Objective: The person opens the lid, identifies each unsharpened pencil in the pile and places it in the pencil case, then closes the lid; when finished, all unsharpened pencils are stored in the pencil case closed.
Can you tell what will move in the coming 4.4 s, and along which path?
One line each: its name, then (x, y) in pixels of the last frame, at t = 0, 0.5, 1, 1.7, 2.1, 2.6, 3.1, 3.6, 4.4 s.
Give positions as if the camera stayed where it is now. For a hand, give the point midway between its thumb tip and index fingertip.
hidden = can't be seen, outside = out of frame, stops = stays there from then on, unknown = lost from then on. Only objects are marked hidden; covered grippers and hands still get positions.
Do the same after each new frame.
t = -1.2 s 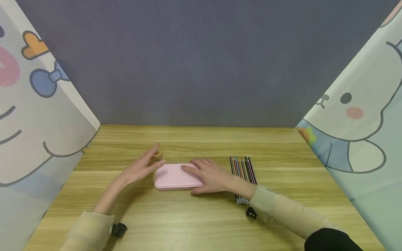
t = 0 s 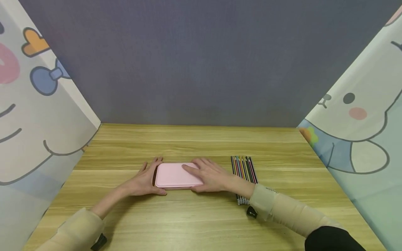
pink pencil case: (184, 176) (185, 172) (186, 168) (186, 168) (186, 168) (186, 168) (185, 167) (186, 167) (187, 160)
right hand: (185, 180) (186, 176) (187, 172) (186, 173) (187, 173) (187, 173) (187, 169) (187, 162) (195, 142)

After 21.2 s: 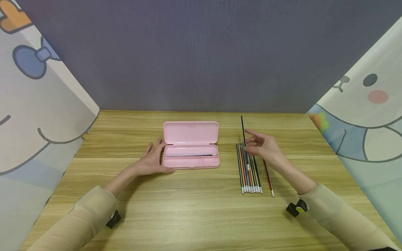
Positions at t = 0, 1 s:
dark green unsharpened pencil: (245, 143) (218, 124)
right hand: (247, 139) (218, 121)

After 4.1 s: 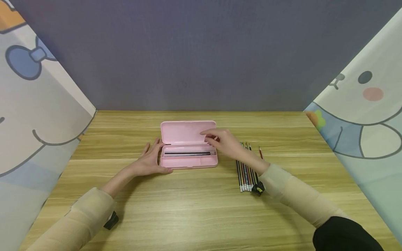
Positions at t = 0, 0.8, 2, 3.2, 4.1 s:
right hand: (202, 138) (242, 130) (258, 154) (257, 160) (255, 161)

